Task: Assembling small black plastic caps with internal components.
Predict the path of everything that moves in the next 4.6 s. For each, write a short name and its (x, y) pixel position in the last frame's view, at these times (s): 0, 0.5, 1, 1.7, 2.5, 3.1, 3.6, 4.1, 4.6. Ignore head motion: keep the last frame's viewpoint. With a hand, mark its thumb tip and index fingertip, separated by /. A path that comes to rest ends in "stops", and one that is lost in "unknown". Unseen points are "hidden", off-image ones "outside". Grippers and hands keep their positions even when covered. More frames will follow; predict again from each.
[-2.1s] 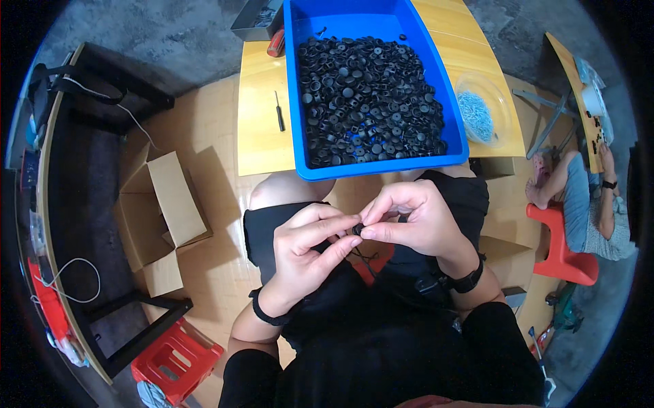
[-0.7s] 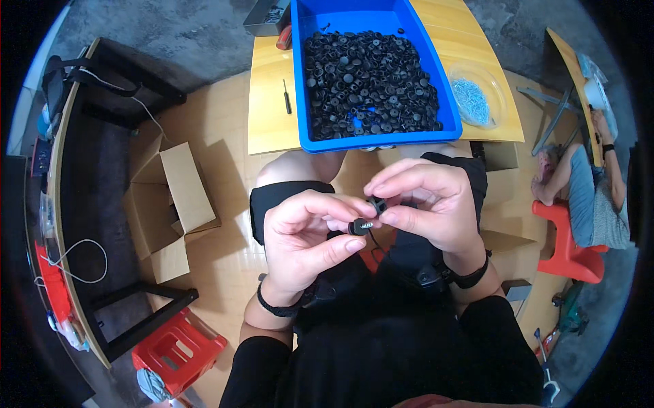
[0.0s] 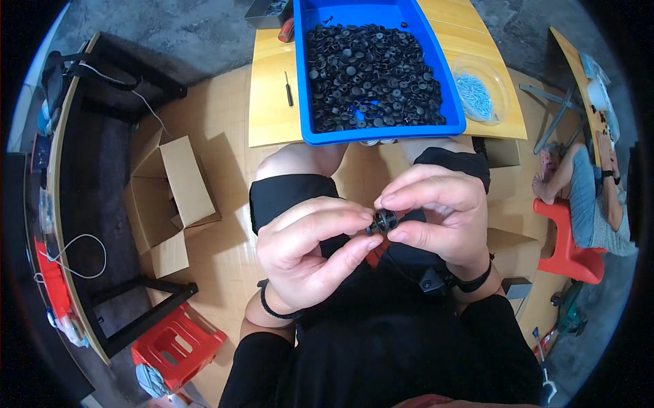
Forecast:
black plastic cap: (385, 219) (383, 218) (383, 232) (386, 249) hidden hidden hidden hidden hidden
left hand: (373, 235)/(364, 215) (377, 237)/(365, 214) (379, 244)/(366, 229) (397, 267)/(380, 203) (399, 215)/(393, 181) (335, 108)/(336, 100) (358, 114)/(357, 104) (359, 115)/(363, 102) (402, 155)/(404, 131)
right hand: (388, 234)/(384, 201) (384, 231)/(381, 204) (385, 243)/(381, 220) (387, 244)/(377, 231) (416, 210)/(416, 190) (535, 123)/(539, 119) (474, 103)/(475, 94) (472, 94)/(474, 94) (468, 140)/(467, 141)

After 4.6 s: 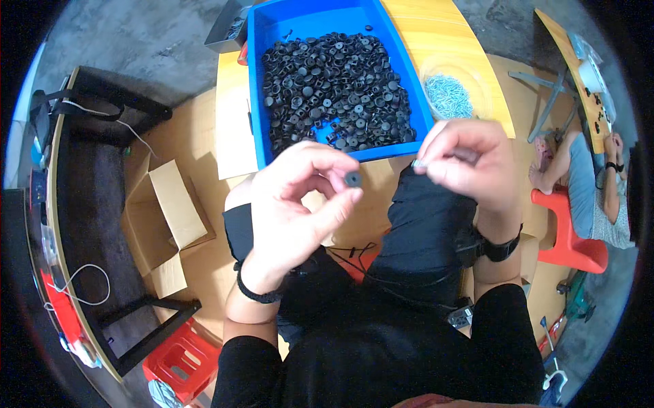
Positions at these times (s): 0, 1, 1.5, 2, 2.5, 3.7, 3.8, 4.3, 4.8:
black plastic disc: (353, 180) (308, 239) (305, 239) (301, 232) (298, 227) (297, 257) (296, 257) (297, 263) (301, 266)
small silver screw: (418, 165) (349, 215) (310, 242) hidden hidden (306, 256) (305, 256) (307, 263) (307, 263)
black plastic cap: hidden hidden hidden hidden hidden (303, 243) (302, 242) (319, 238) (319, 259)
left hand: (354, 190)/(353, 165) (314, 250)/(303, 224) (307, 245)/(298, 227) (309, 243)/(305, 235) (302, 235)/(295, 219) (297, 267)/(295, 246) (295, 269)/(293, 248) (299, 274)/(291, 251) (302, 272)/(289, 258)
right hand: (432, 165)/(431, 166) (327, 249)/(324, 236) (326, 241)/(321, 229) (322, 241)/(324, 236) (310, 232)/(312, 222) (315, 244)/(315, 229) (315, 248)/(314, 235) (329, 249)/(317, 229) (328, 270)/(313, 245)

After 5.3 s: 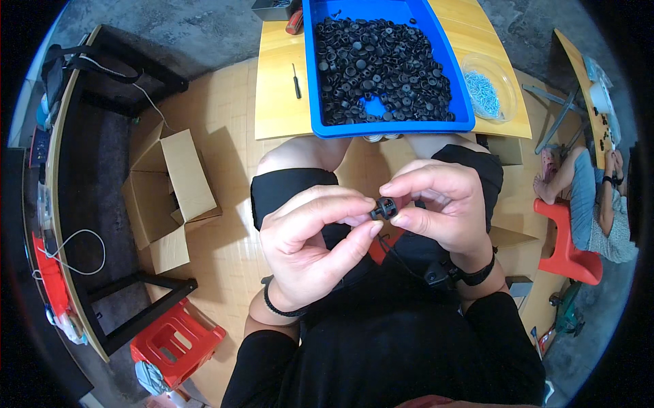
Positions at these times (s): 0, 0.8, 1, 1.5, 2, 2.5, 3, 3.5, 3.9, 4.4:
black plastic disc: (375, 213) (374, 214) (376, 217) (380, 248) hidden hidden hidden hidden hidden hidden
black plastic cap: (387, 207) (384, 211) (384, 213) (387, 243) (389, 242) hidden hidden hidden hidden hidden
black plastic disc: hidden hidden hidden hidden hidden hidden hidden hidden (382, 97) (396, 135)
left hand: (371, 223)/(366, 205) (374, 226)/(369, 207) (377, 232)/(366, 211) (386, 250)/(383, 198) (392, 252)/(389, 215) (336, 134)/(334, 125) (379, 105)/(381, 97) (377, 111)/(375, 105) (378, 96)/(382, 89) (378, 131)/(394, 120)
right hand: (394, 220)/(385, 192) (391, 220)/(385, 197) (390, 220)/(385, 198) (394, 243)/(385, 227) (400, 244)/(386, 230) (556, 132)/(562, 126) (523, 97)/(525, 90) (474, 100)/(477, 96) (491, 100)/(497, 101) (412, 160)/(415, 148)

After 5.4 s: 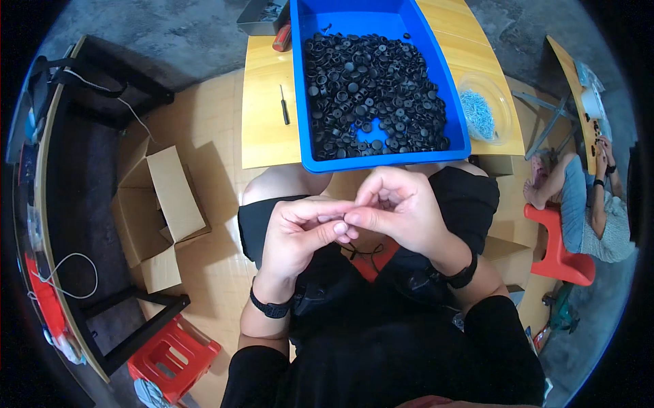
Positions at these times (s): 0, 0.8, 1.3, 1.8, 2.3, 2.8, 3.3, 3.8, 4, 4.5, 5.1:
black plastic disc: hidden (327, 220) (361, 266) (367, 270) (367, 275) (371, 274) (372, 273) hidden hidden hidden hidden
small silver screw: hidden (334, 221) (370, 267) (377, 270) (376, 274) hidden hidden hidden hidden hidden hidden
black plastic cap: hidden (370, 170) (385, 250) (380, 258) (389, 268) (382, 264) (381, 264) (380, 268) (382, 280) (389, 289) hidden
left hand: (345, 225)/(353, 205) (320, 228)/(328, 206) (355, 274)/(364, 251) (360, 279)/(365, 255) (365, 282)/(361, 259) (367, 281)/(362, 267) (367, 282)/(362, 269) (370, 278)/(365, 269) (374, 293)/(368, 272) (393, 295)/(393, 258) (326, 150)/(327, 142)
right hand: (352, 215)/(360, 208) (371, 178)/(374, 164) (382, 262)/(384, 238) (380, 268)/(377, 245) (390, 284)/(385, 251) (384, 281)/(379, 249) (384, 278)/(379, 250) (384, 273)/(381, 257) (387, 282)/(384, 268) (397, 294)/(385, 280) (550, 143)/(554, 138)

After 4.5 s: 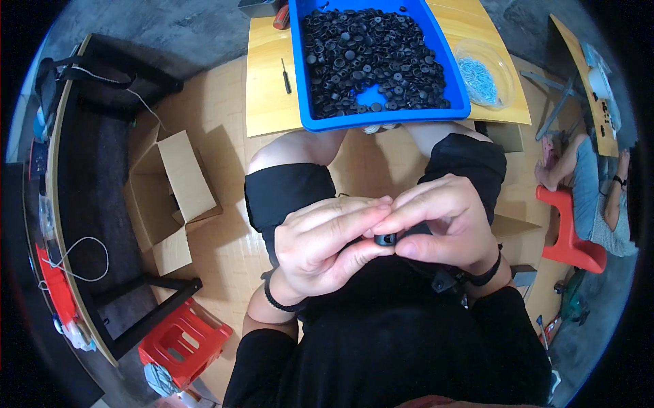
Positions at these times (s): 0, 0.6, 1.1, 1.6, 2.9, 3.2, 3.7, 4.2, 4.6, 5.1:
black plastic disc: hidden hidden hidden (348, 95) (365, 184) (350, 178) (326, 171) (338, 185) (351, 203) (356, 206)
small silver screw: hidden hidden hidden hidden hidden hidden (333, 172) (348, 184) (361, 203) (365, 206)
black plastic cap: hidden hidden hidden hidden hidden hidden hidden (363, 172) (375, 193) (377, 206)
left hand: (390, 247)/(387, 202) (323, 109)/(323, 102) (333, 91)/(332, 84) (348, 100)/(352, 86) (365, 194)/(375, 166) (349, 186)/(351, 166) (320, 174)/(322, 162) (334, 195)/(330, 170) (349, 216)/(349, 190) (355, 217)/(350, 192)
right hand: (395, 245)/(380, 227) (556, 114)/(560, 109) (491, 77)/(492, 70) (473, 76)/(479, 78) (373, 176)/(394, 166) (354, 162)/(365, 156) (366, 96)/(368, 90) (365, 182)/(360, 157) (376, 211)/(373, 179) (379, 223)/(375, 189)

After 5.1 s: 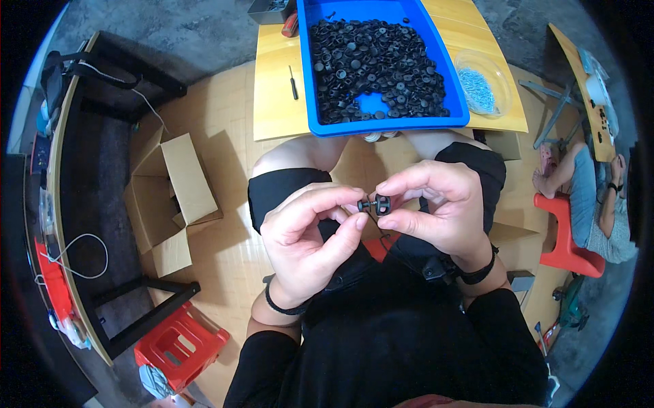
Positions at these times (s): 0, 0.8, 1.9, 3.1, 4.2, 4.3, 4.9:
black plastic cap: (382, 205) (378, 198) (381, 226) hidden hidden hidden hidden
black plastic disc: hidden hidden hidden hidden (385, 92) (389, 96) (390, 164)
left hand: (361, 216)/(357, 192) (367, 217)/(360, 194) (387, 238)/(383, 193) (378, 98)/(379, 92) (380, 100)/(388, 87) (382, 104)/(391, 90) (391, 173)/(394, 152)
right hand: (383, 221)/(381, 188) (383, 215)/(377, 184) (391, 240)/(376, 215) (505, 86)/(506, 80) (471, 100)/(470, 98) (465, 107)/(464, 104) (417, 157)/(418, 147)

